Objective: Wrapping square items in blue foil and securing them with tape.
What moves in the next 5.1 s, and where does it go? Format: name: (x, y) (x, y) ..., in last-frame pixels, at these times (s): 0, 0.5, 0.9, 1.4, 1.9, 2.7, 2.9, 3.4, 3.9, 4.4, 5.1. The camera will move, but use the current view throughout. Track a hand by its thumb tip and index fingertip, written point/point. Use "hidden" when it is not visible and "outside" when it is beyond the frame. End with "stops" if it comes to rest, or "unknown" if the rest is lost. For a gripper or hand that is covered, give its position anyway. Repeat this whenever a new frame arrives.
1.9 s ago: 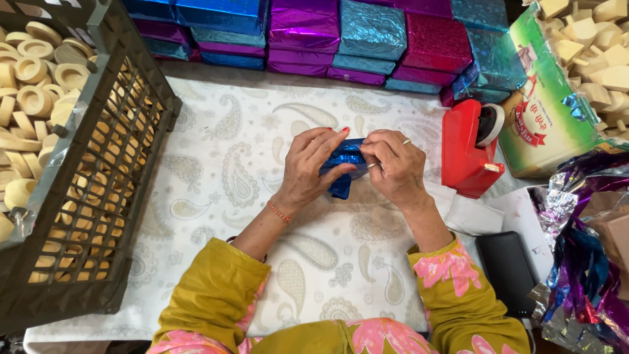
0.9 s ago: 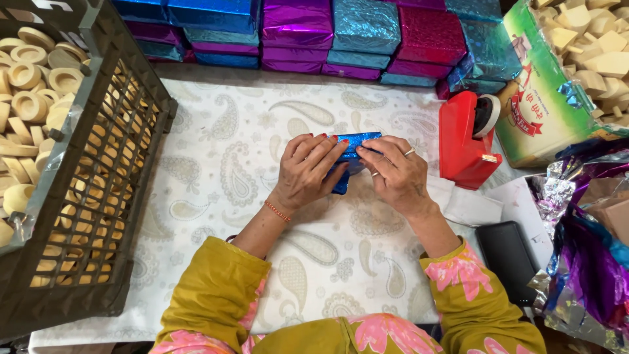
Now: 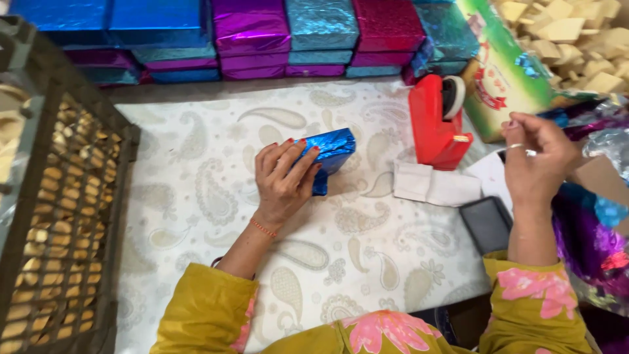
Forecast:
right hand: (514, 126)/(512, 121) (479, 134)/(482, 132) (467, 132)/(471, 132) (461, 128)/(463, 127) (462, 126)/(462, 125) (466, 136)/(464, 130) (466, 139)/(472, 127) (464, 146)/(472, 139) (461, 150)/(469, 148) (478, 145)/(464, 152) (461, 149)/(456, 155)

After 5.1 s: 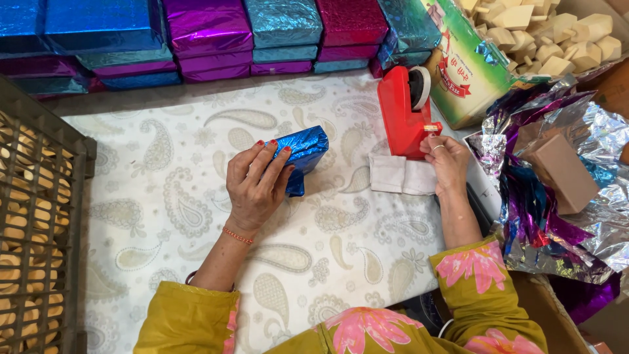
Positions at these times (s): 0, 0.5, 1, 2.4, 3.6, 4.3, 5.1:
box wrapped in blue foil: (296, 154) (296, 153) (295, 153) (295, 159) (304, 153) (300, 147) (272, 140)
left hand: (291, 163)/(287, 148) (290, 163)/(286, 148) (288, 163)/(285, 148) (306, 173)/(309, 164) (309, 170)/(308, 157) (300, 165)/(256, 129) (253, 143)/(257, 135)
right hand: (431, 136)/(426, 142) (430, 137)/(426, 141) (428, 138)/(424, 143) (322, 162)/(324, 171) (335, 162)/(331, 169) (329, 169)/(325, 140) (332, 162)/(328, 147)

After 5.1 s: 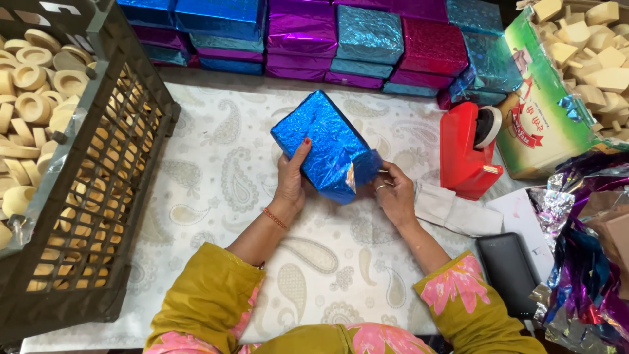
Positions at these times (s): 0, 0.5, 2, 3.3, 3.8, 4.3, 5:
box wrapped in blue foil: (324, 144) (340, 150) (362, 180) (363, 191) (360, 189) (362, 179) (363, 181)
left hand: (307, 141)/(311, 136) (314, 148)/(323, 144) (346, 195)/(340, 158) (331, 210)/(341, 186) (344, 172)/(340, 163) (344, 210)/(342, 133) (354, 193)/(351, 162)
right hand: (374, 178)/(374, 163) (355, 194)/(360, 173) (383, 194)/(385, 157) (359, 197)/(373, 168) (359, 205)/(372, 169) (372, 195)/(380, 163) (374, 186)/(383, 162)

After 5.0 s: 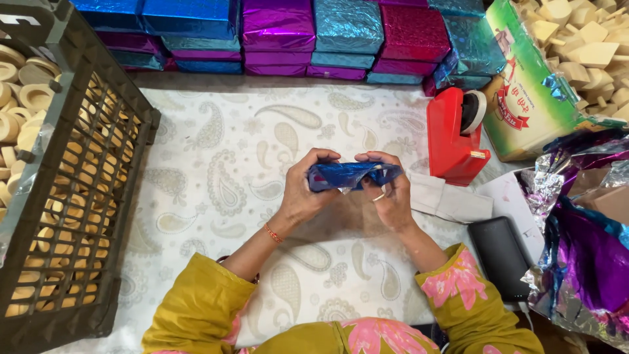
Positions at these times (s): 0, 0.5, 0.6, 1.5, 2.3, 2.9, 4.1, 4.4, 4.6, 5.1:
left hand: (342, 189)/(337, 158) (340, 172)/(337, 164) (340, 172)/(336, 163) (344, 173)/(351, 159) (342, 173)/(335, 146) (341, 175)/(337, 151) (342, 174)/(341, 162) (345, 177)/(346, 160) (346, 175)/(344, 160) (345, 171)/(336, 153)
right hand: (363, 181)/(370, 156) (368, 194)/(391, 187) (360, 203)/(370, 200) (333, 207)/(346, 175) (361, 184)/(357, 181) (343, 186)/(345, 166) (370, 182)/(380, 149) (372, 185)/(378, 154) (369, 191)/(381, 151) (360, 191)/(377, 149)

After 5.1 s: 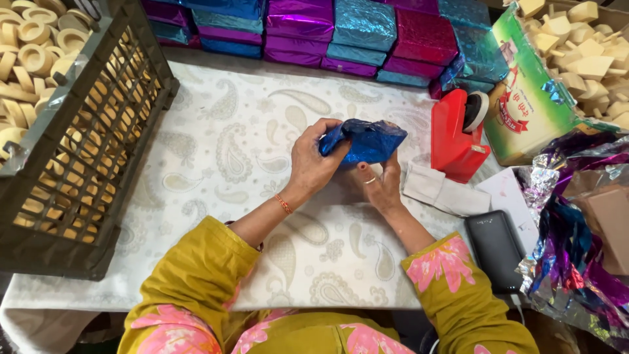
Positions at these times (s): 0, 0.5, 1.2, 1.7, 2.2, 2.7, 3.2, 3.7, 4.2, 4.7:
box wrapped in blue foil: (362, 144) (361, 142) (360, 150) (357, 149) (359, 151) (358, 152) (352, 154) stops
left hand: (348, 142)/(341, 125) (348, 138)/(342, 124) (351, 150)/(354, 134) (350, 145)/(346, 130) (348, 143)/(342, 122) (346, 142)/(334, 119) (345, 149)/(338, 138) (344, 149)/(337, 138) (329, 160)/(313, 136) (333, 153)/(328, 146)
right hand: (360, 166)/(380, 131) (365, 163)/(384, 128) (350, 167)/(363, 144) (341, 169)/(362, 142) (354, 170)/(382, 148) (378, 157)/(390, 143) (373, 157)/(385, 159) (364, 159)/(373, 156) (369, 157)/(370, 151) (369, 156)/(371, 151)

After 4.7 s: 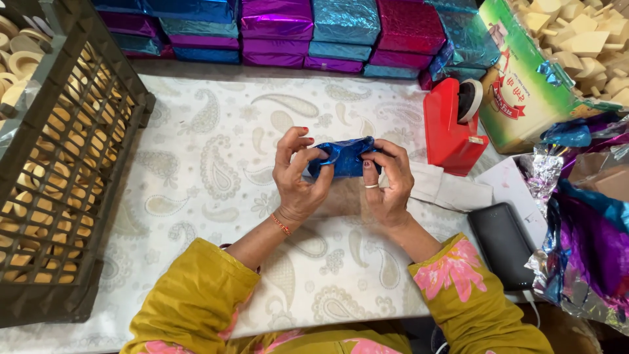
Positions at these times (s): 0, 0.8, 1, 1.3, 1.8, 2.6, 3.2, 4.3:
left hand: (328, 161)/(322, 154) (340, 159)/(339, 135) (340, 161)/(345, 139) (337, 165)/(352, 155) (334, 163)/(346, 166) (342, 159)/(343, 144) (344, 161)/(342, 152) (347, 164)/(341, 153)
right hand: (366, 161)/(368, 155) (370, 161)/(386, 141) (369, 163)/(378, 138) (367, 168)/(374, 151) (369, 167)/(373, 165) (371, 167)/(372, 159) (367, 159)/(374, 150) (350, 172)/(366, 154)

